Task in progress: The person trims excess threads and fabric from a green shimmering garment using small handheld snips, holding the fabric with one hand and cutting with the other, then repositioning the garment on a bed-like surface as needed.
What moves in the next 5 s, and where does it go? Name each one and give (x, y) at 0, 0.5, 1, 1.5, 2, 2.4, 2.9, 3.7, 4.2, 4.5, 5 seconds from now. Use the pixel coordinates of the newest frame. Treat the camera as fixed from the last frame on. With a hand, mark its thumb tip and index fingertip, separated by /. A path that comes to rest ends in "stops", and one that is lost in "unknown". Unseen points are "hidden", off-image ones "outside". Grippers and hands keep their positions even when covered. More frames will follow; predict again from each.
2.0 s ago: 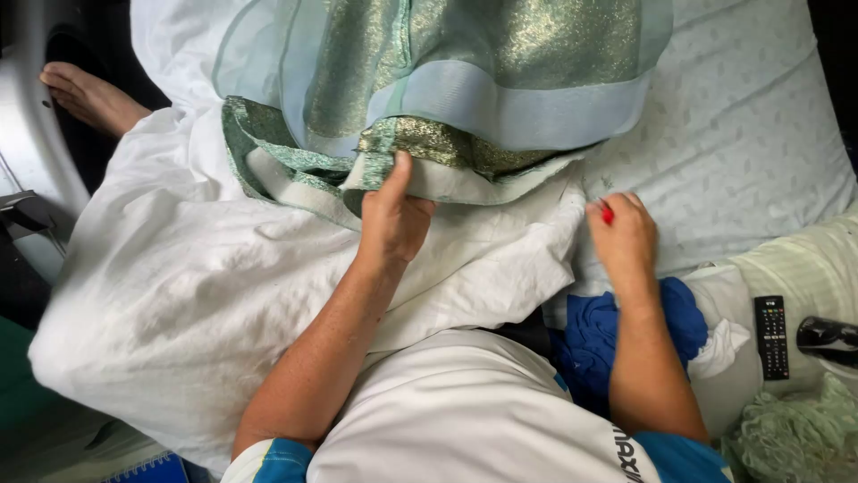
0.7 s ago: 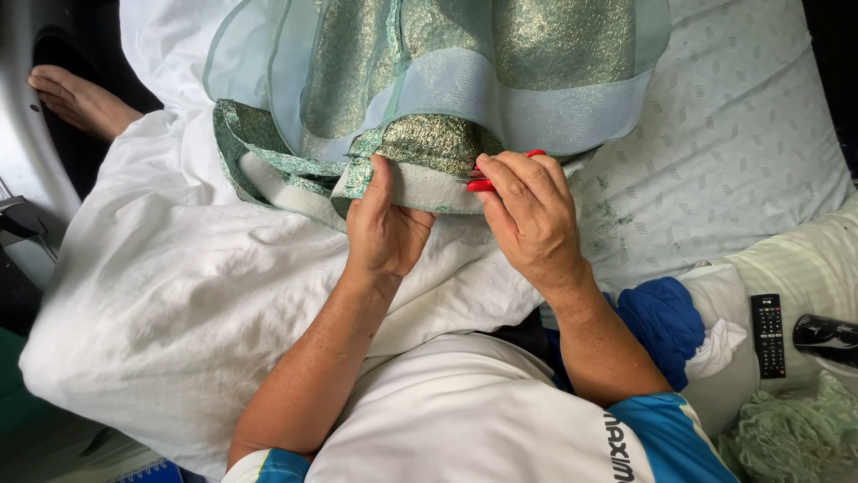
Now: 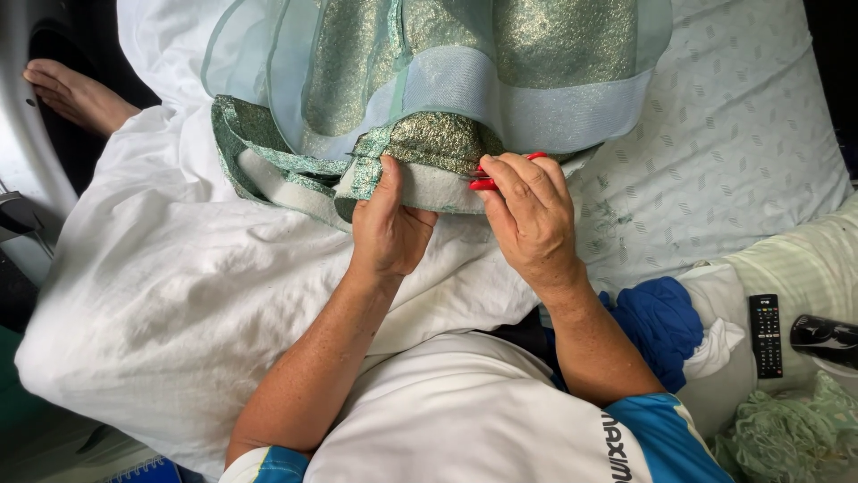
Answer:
red thread snips: (500, 176) (501, 175) (500, 172) (498, 172) (496, 174) (491, 175) (489, 174) (506, 191) (523, 187) (529, 206) (507, 191)
left hand: (384, 158)/(416, 136) (386, 159)/(414, 136) (385, 159)/(413, 139) (386, 159)/(411, 138) (391, 160)/(413, 142) (396, 163)/(414, 144) (398, 163)/(423, 147) (415, 182)/(420, 151) (433, 188)/(424, 161) (437, 194)/(426, 165) (438, 193)/(430, 165)
right hand: (487, 188)/(487, 159) (481, 184)/(485, 158) (483, 184)/(484, 157) (477, 184)/(483, 156) (478, 185)/(482, 156) (474, 186)/(479, 155) (471, 183)/(476, 154) (479, 185)/(486, 164) (498, 177)/(502, 159) (493, 185)/(498, 167) (478, 178)/(480, 154)

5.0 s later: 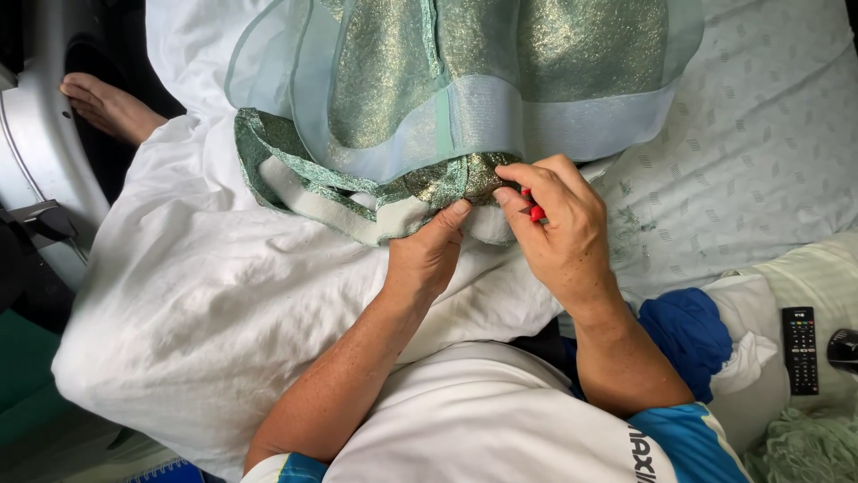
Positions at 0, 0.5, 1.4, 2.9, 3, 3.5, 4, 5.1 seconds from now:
red thread snips: (532, 205) (533, 207) (539, 203) (507, 222) (508, 221) stops
right hand: (502, 191)/(505, 168) (495, 192)/(499, 176) (499, 193)/(505, 168) (488, 226)/(495, 201) (488, 225)/(494, 199) (495, 220)/(502, 192) stops

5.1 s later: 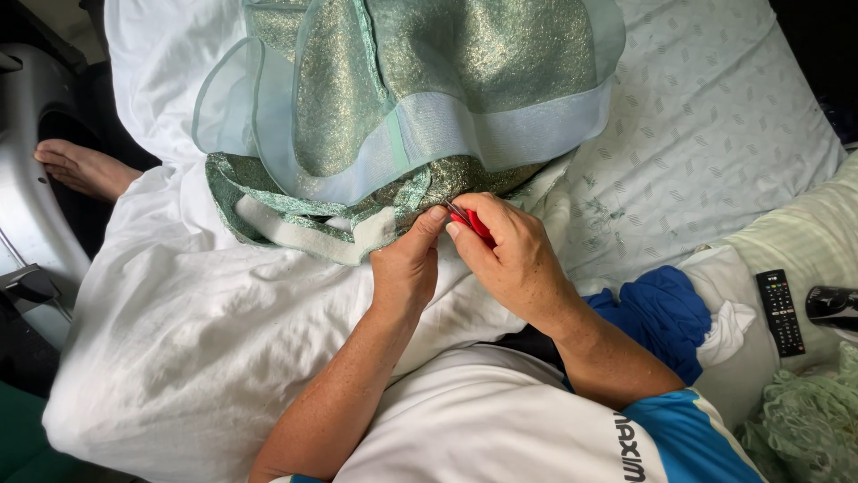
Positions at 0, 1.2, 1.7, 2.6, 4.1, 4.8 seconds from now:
right hand: (453, 226)/(458, 202) (478, 215)/(460, 213) (458, 225)/(461, 204) stops

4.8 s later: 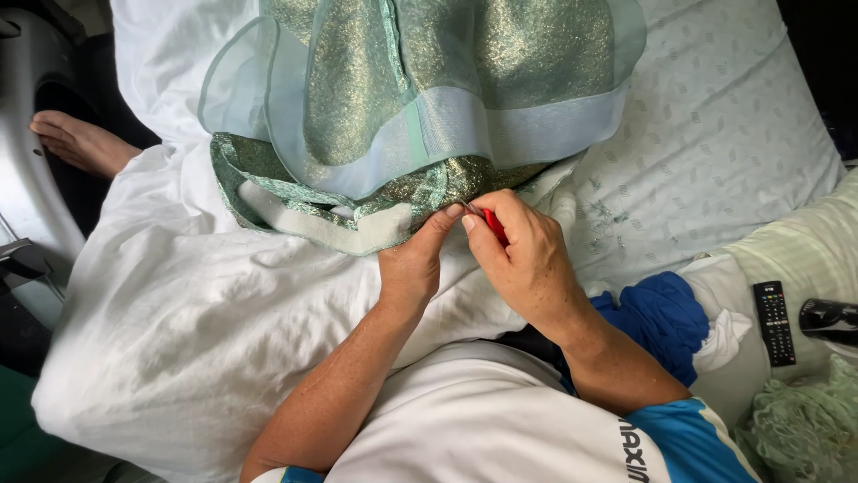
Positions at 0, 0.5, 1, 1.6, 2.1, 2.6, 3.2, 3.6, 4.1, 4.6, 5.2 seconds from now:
right hand: (467, 217)/(478, 208) (467, 218)/(474, 205) (469, 218)/(476, 205) (474, 204)/(481, 179) (482, 211)/(494, 192) (469, 225)/(475, 203) (468, 222)/(477, 199) (469, 220)/(478, 198) stops

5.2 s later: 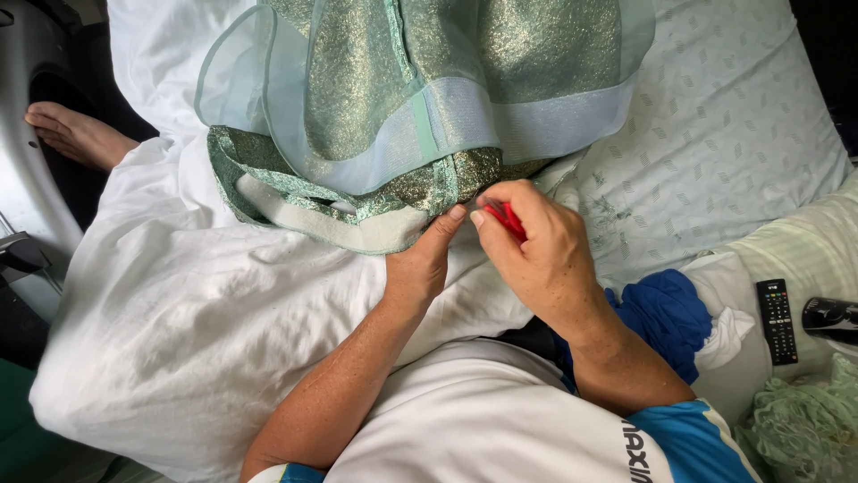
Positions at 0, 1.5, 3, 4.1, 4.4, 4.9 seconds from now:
right hand: (476, 217)/(486, 197) (475, 196)/(478, 191) (480, 208)/(483, 205) (471, 224)/(475, 200) stops

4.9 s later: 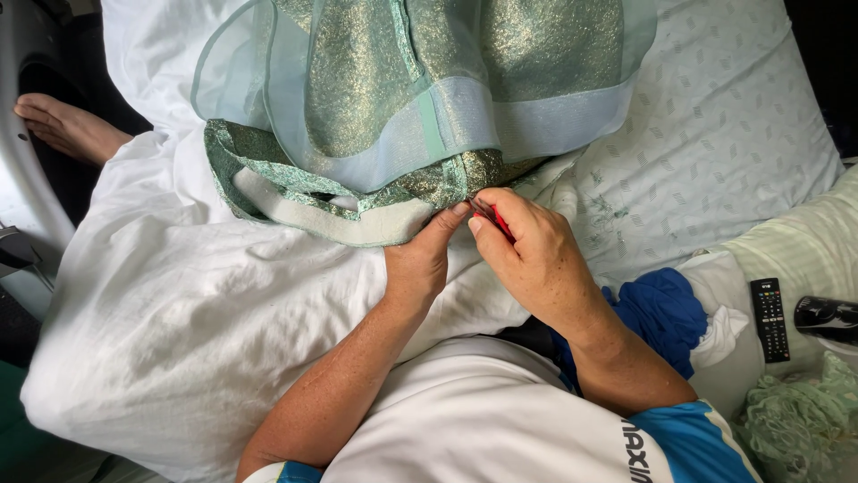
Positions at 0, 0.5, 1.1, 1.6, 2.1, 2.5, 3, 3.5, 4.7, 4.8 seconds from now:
right hand: (477, 220)/(480, 199) (475, 218)/(480, 199) (477, 217)/(481, 198) (477, 217)/(483, 199) (478, 215)/(482, 199) (477, 217)/(483, 197) (479, 215)/(484, 201) (478, 218)/(482, 202) (482, 200)/(491, 195) (481, 202)/(490, 194)

